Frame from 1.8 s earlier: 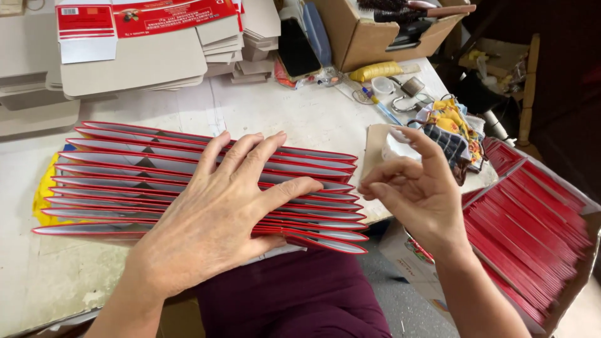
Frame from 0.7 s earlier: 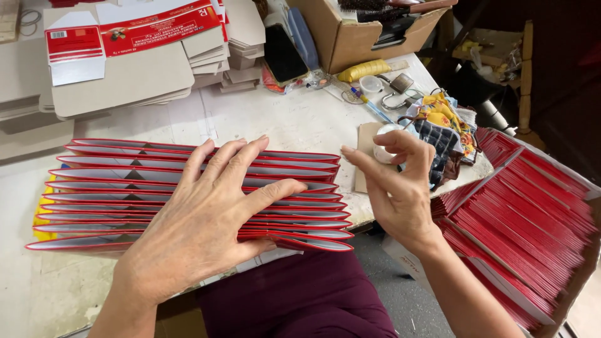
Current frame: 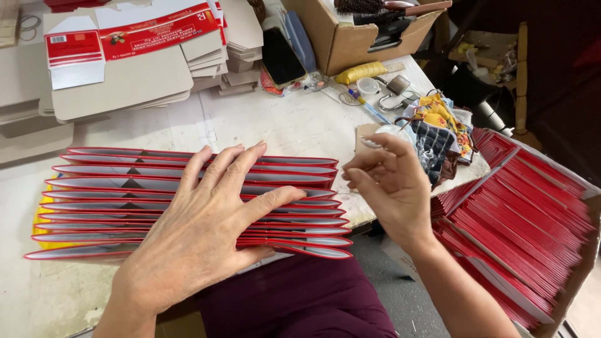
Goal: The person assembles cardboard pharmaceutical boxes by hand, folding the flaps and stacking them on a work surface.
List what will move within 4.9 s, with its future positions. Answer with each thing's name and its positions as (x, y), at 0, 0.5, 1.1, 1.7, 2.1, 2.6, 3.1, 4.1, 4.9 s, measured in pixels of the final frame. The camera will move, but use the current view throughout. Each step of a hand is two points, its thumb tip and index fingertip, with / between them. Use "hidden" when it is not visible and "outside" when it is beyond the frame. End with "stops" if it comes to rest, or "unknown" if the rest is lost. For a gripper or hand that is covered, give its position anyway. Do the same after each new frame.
bundle of flattened red cartons: (193, 205) (192, 203) (188, 206) (192, 205) (208, 222) (213, 231) (203, 224) (190, 207) (194, 205)
left hand: (277, 255)/(299, 185) (269, 252)/(298, 185) (270, 252)/(294, 186) (273, 253)/(298, 186) (274, 277)/(303, 211) (266, 278)/(303, 219) (283, 260)/(303, 189) (285, 249)/(291, 174) (279, 249)/(293, 175)
right hand: (356, 174)/(373, 135) (344, 171)/(350, 130) (348, 166)/(347, 123) (339, 175)/(337, 134) (389, 169)/(403, 138) (349, 181)/(358, 131) (369, 164)/(350, 146) (369, 154)/(352, 133) (341, 152)/(364, 95)

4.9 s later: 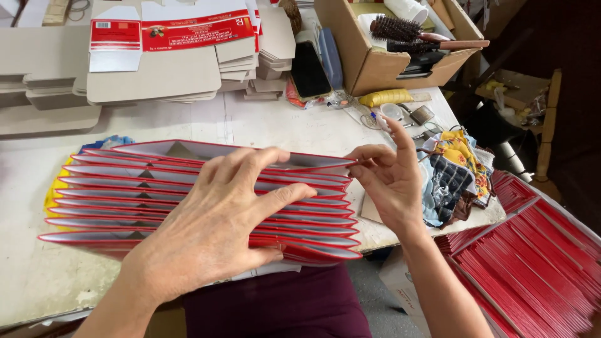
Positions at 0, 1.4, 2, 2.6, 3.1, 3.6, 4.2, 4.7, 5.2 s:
bundle of flattened red cartons: (207, 201) (210, 205) outside outside outside outside stops
left hand: (281, 258)/(307, 187) (283, 252)/(311, 201) outside outside outside/(347, 311) outside/(344, 308) outside/(338, 282) outside/(351, 290) outside/(353, 293)
right hand: (355, 171)/(387, 120) (380, 175)/(401, 126) (416, 304)/(414, 242) (416, 326)/(411, 270) outside/(553, 331) unknown

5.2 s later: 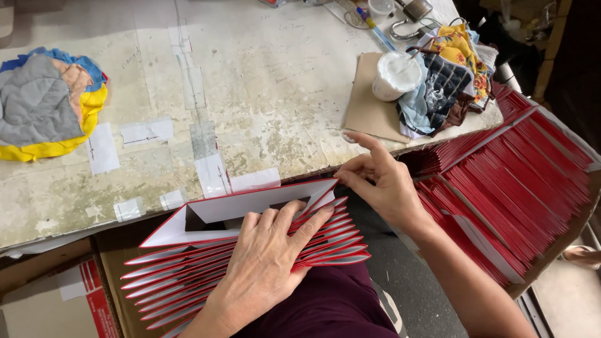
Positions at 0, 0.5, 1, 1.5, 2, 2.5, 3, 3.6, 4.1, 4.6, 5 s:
bundle of flattened red cartons: (246, 253) (244, 256) (246, 253) (247, 253) (248, 255) (247, 256) (245, 257) (240, 258) (256, 241) (267, 226) (267, 229)
left hand: (309, 264)/(324, 204) (307, 266)/(321, 202) (309, 265)/(321, 197) (313, 267)/(326, 201) (313, 269)/(328, 220) (312, 265)/(329, 220) (309, 269)/(328, 220) (308, 266)/(319, 224) (311, 254)/(305, 213) (277, 305)/(237, 227) (124, 267)/(132, 250)
right hand: (344, 176)/(348, 134) (359, 172)/(362, 134) (397, 201)/(412, 170) (372, 209)/(394, 166) (357, 212)/(369, 162) (355, 214)/(354, 175) (428, 193)/(429, 169) (329, 291)/(298, 194) (336, 252)/(321, 159) (335, 240)/(322, 150) (334, 236)/(317, 149)

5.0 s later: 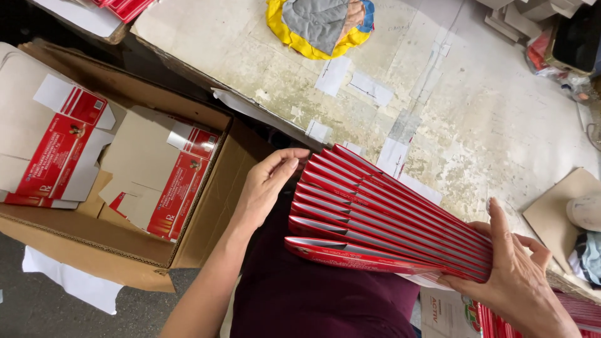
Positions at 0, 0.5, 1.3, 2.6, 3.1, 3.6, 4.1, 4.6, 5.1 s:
bundle of flattened red cartons: (385, 223) (386, 227) (383, 227) (381, 227) (380, 227) (377, 234) (376, 235) (371, 234) (381, 233)
left hand: (294, 163)/(303, 154) (305, 164)/(310, 160) (304, 168)/(306, 167) (299, 167)/(307, 165) (299, 170)/(305, 170) (302, 172)/(307, 173) (304, 178)/(305, 179) (327, 171)/(325, 156) (385, 276)/(429, 199)
right hand: (444, 279)/(500, 202) (446, 290)/(492, 209) (438, 293)/(491, 216) (431, 290)/(484, 220) (428, 293)/(483, 222) (426, 300)/(479, 231) (423, 306)/(478, 238) (423, 299)/(478, 235) (421, 290)/(494, 232)

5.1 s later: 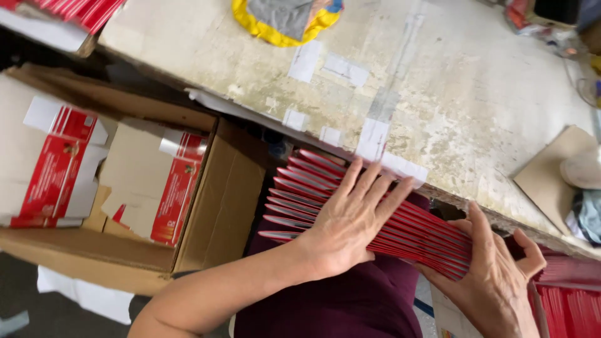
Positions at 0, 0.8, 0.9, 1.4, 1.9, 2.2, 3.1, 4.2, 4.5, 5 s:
bundle of flattened red cartons: (368, 218) (373, 225) (375, 224) (377, 227) (372, 226) (373, 226) (372, 230) (374, 229) (377, 229) (361, 214)
left hand: (375, 260)/(410, 178) (380, 251)/(407, 193) (380, 252)/(408, 193) (383, 263)/(409, 184) (377, 267)/(412, 185) (369, 266)/(412, 191) (376, 268)/(433, 220) (375, 268)/(438, 213) (375, 265)/(441, 213) (404, 232)/(409, 211)
right hand: (414, 270)/(481, 205) (598, 326)/(578, 268) (571, 329)/(570, 261) (435, 295)/(539, 245) (432, 295)/(531, 243) (448, 305)/(530, 241) (500, 244)/(538, 207) (512, 275)/(551, 250) (500, 278)/(545, 248) (449, 252)/(479, 169)

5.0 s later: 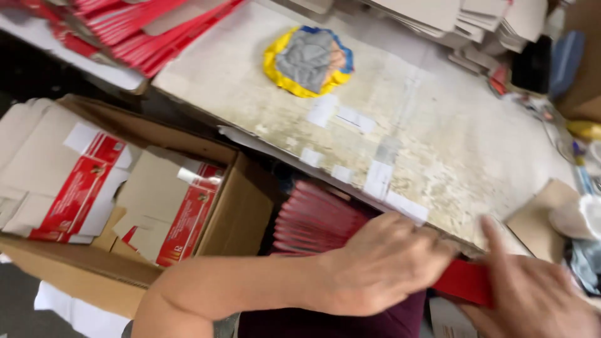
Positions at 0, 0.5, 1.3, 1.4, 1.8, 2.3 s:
bundle of flattened red cartons: (385, 253) (446, 156) (441, 140) (439, 139) (441, 139) (443, 142)
left hand: (432, 267)/(437, 248) (385, 163)/(419, 76) (394, 140)/(397, 103) (391, 141)/(389, 104) (390, 140)/(401, 99) (391, 139)/(410, 100)
right hand: (469, 304)/(495, 224) (498, 179)/(549, 98) (485, 171)/(546, 68) (483, 175)/(547, 69) (483, 171)/(533, 71) (489, 171)/(540, 77)

